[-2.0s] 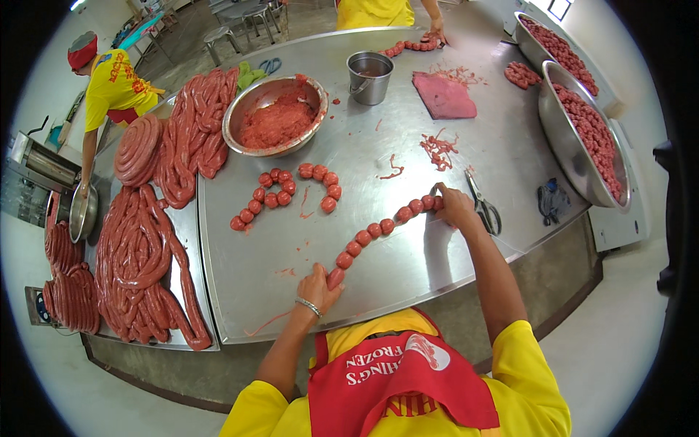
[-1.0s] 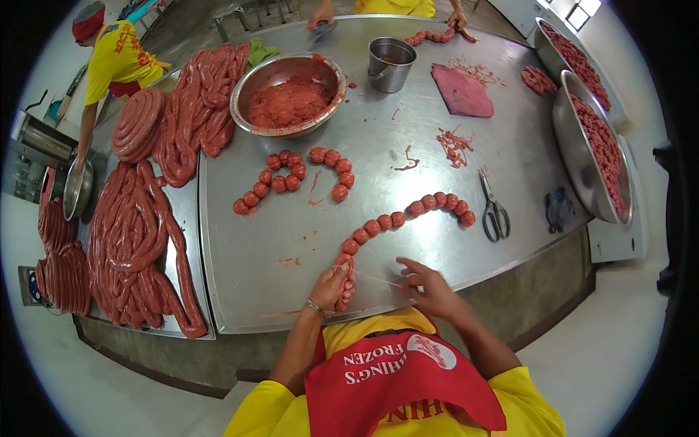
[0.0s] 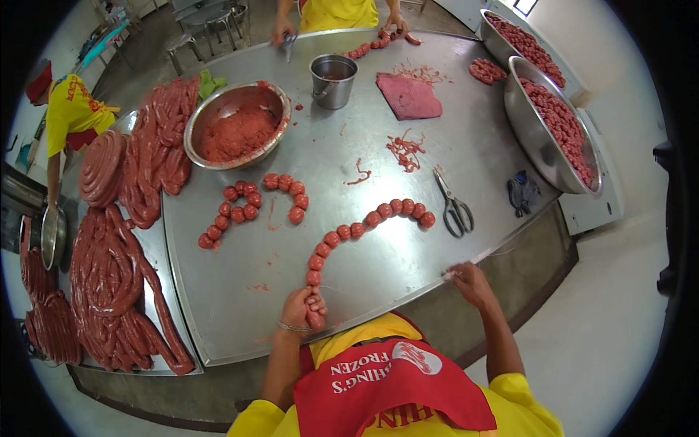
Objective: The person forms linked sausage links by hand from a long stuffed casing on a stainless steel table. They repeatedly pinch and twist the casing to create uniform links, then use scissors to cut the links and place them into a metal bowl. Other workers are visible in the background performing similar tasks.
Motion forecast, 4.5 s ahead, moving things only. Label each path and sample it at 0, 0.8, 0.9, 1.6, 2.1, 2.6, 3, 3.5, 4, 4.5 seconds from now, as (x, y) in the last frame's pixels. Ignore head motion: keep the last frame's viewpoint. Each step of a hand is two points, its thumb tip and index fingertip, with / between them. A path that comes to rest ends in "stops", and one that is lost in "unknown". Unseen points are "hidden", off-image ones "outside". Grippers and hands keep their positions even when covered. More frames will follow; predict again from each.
chain of round sausage links: (364, 225) (352, 231) (353, 229) (360, 227) (357, 227) (349, 228) (357, 228) (359, 227) (340, 233) (353, 223)
thin white string: (399, 286) hidden hidden (411, 282) (414, 280) (419, 277) (470, 289) (408, 287) (330, 279) (460, 286)
left hand: (312, 286)/(315, 292) (319, 282)/(324, 288) (320, 279)/(325, 285) (314, 276)/(317, 283) (318, 280)/(323, 286) (306, 273)/(310, 278) (305, 267)/(310, 272) (310, 278)/(320, 286) (311, 283)/(320, 287) (320, 273)/(328, 270)
right hand: (452, 279)/(454, 270) (436, 277)/(428, 269) (468, 268)/(465, 263) (466, 271)/(465, 267) (330, 273)/(305, 259) (477, 261)/(473, 272) (466, 310)/(469, 315) (432, 234)/(433, 214) (352, 273)/(314, 252) (506, 295)/(505, 290)

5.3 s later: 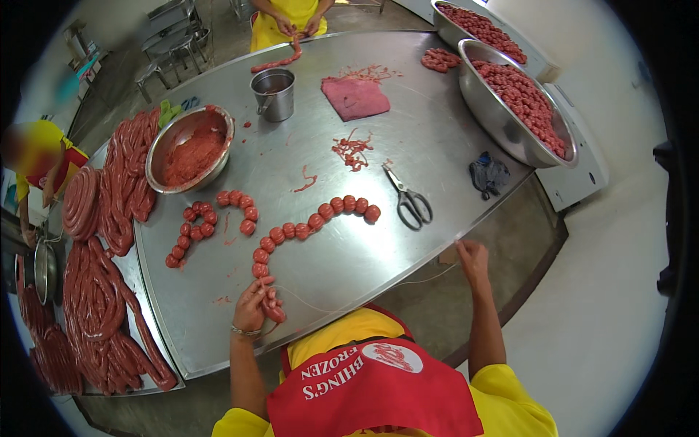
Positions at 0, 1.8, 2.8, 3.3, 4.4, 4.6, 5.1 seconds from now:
chain of round sausage links: (303, 231) (303, 233) (295, 238) (475, 118) hidden hidden hidden
black-handled scissors: (406, 198) (317, 303) (418, 211) (418, 211) (411, 193) (416, 211) (416, 211)
thin white string: (404, 282) (291, 303) hidden hidden hidden hidden (311, 311)
short sausage end piece: hidden (275, 324) (259, 312) (256, 289) (272, 314) (285, 307) (298, 300)
left hand: (265, 289)/(273, 281) (260, 304)/(269, 305) (245, 290)/(252, 288) (261, 291)/(259, 289) (260, 302)/(268, 304) (269, 292)/(274, 294) (289, 283)/(295, 285)
right hand: (453, 246)/(459, 248) (332, 316)/(341, 314) (302, 247)/(296, 232) (484, 94)/(481, 94) (418, 208)/(415, 211) (394, 258)/(391, 262) (324, 311)/(326, 307)

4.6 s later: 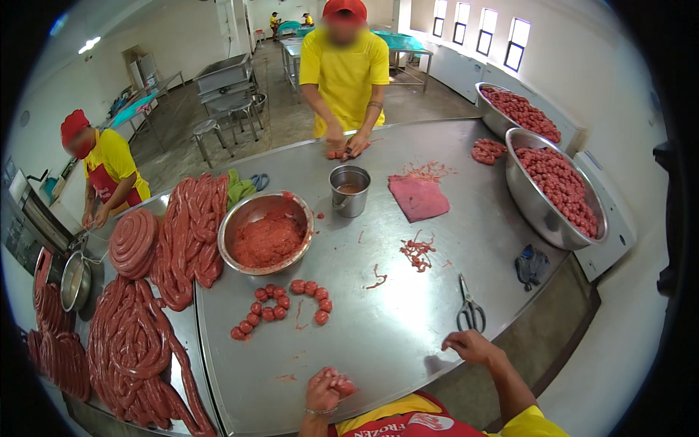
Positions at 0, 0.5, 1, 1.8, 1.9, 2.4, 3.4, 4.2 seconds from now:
thin white string: hidden (369, 392) (361, 376) (375, 374) (380, 372) (365, 388) (361, 381) (370, 380)
short sausage end piece: (344, 388) (356, 382) (357, 380) (361, 383) (358, 385) (360, 374) (360, 377) (366, 383)
left hand: (330, 374)/(335, 376) (350, 367)/(354, 369) (357, 378)/(362, 370) (358, 379)/(363, 373) (353, 377)/(360, 376) (361, 371)/(366, 368) (359, 370)/(359, 358) (365, 376)/(360, 355)
right hand: (447, 348)/(444, 351) (383, 393)/(384, 389) (366, 384)/(369, 381) (383, 361)/(382, 368) (393, 363)/(394, 365) (377, 393)/(378, 389) (368, 391)/(365, 383) (377, 385)/(376, 379)

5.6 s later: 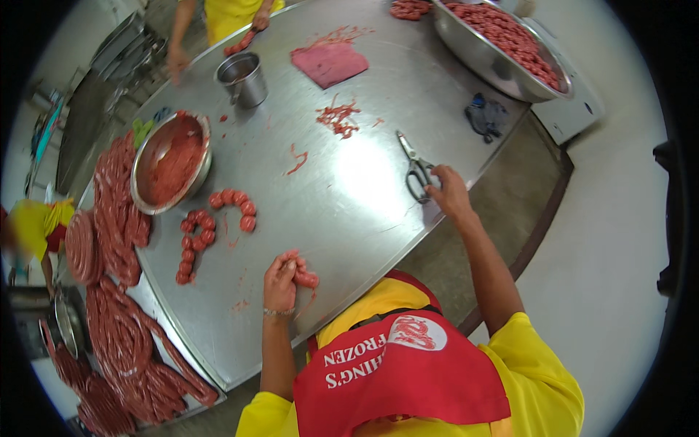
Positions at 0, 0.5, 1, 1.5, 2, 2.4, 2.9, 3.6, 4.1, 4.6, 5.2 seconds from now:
black-handled scissors: (416, 167) (408, 168) (322, 280) (317, 262) (324, 218) (302, 228) (302, 228) (302, 228) (302, 228) (349, 214) (392, 195)
short sausage end piece: (306, 279) (309, 280) (311, 279) (311, 279) (300, 276) (290, 270) (296, 272) (302, 277) (307, 298) (257, 288) (208, 188)
left hand: (293, 262)/(296, 253) (295, 265)/(289, 250) (295, 264)/(287, 251) (293, 265)/(286, 251) (273, 264)/(272, 252) (270, 259)/(266, 248) (262, 269)/(244, 260) (306, 279)/(306, 282) (289, 288)/(296, 295) (243, 278)/(247, 269) (218, 211)/(206, 205)
right hand: (425, 185)/(434, 174) (417, 183)/(414, 166) (361, 286)/(358, 278) (352, 263)/(355, 258) (364, 246)/(360, 215) (322, 276)/(315, 265) (338, 271)/(328, 261) (348, 250)/(347, 242) (331, 225)/(333, 222) (384, 228)/(381, 221) (407, 224)/(404, 211)

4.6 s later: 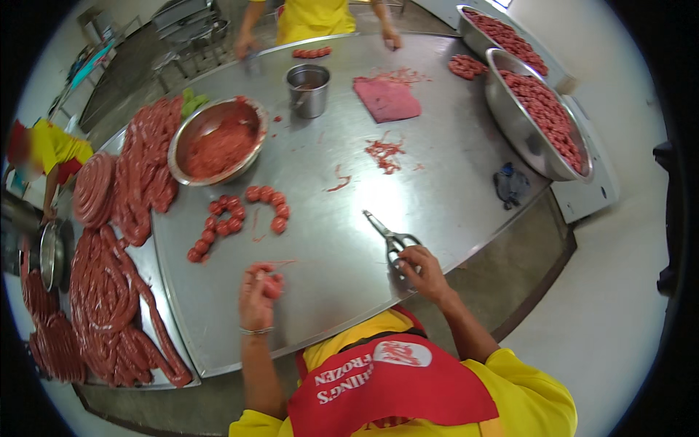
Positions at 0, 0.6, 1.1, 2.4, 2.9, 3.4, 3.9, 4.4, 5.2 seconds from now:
black-handled scissors: (393, 241) (421, 238) (413, 220) stops
thin white string: hidden hidden hidden (324, 330) (276, 375) (256, 413) (198, 406) (198, 386) (165, 384)
short sausage end piece: (272, 286) (251, 177) (262, 174) stops
left hand: (261, 272)/(267, 266) (253, 203)/(242, 193) (372, 270)/(370, 264) (322, 351)/(325, 344) (270, 398)/(276, 391) (254, 420)/(257, 412) (204, 410)/(204, 402) (191, 386)/(194, 380) (157, 388)/(157, 384)
right hand: (402, 264)/(400, 257) (422, 266)/(423, 254) (402, 267)/(405, 254) (323, 318)/(330, 317) (275, 351)/(280, 344) (250, 417)/(258, 411) (199, 400)/(191, 405) (198, 387)/(199, 386) (149, 358)/(150, 345)

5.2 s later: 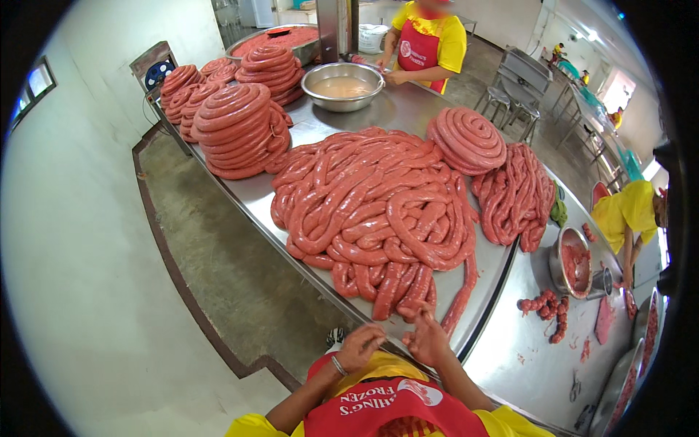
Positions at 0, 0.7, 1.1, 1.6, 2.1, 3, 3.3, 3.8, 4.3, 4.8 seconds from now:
long stuffed sausage casing: (311, 243) (299, 221) (347, 158) (556, 135) (507, 356) (462, 324) (478, 310) (522, 323) (478, 339) (476, 334)
left hand: (376, 333)/(377, 330) (301, 226)/(296, 228) (356, 124)/(347, 125) (624, 108)/(610, 96) (507, 327)/(523, 303) (456, 244)/(446, 227) (485, 251)/(485, 246) (542, 342)/(541, 334) (407, 288)/(404, 281) (405, 257)/(413, 240)
right hand: (424, 316)/(420, 302) (435, 342)/(463, 330) (467, 349)/(492, 344) (514, 401)/(532, 404) (501, 384)/(520, 384) (504, 382)/(522, 386) (504, 379)/(523, 381) (499, 379)/(523, 374) (500, 378)/(522, 376) (515, 353)/(541, 341)

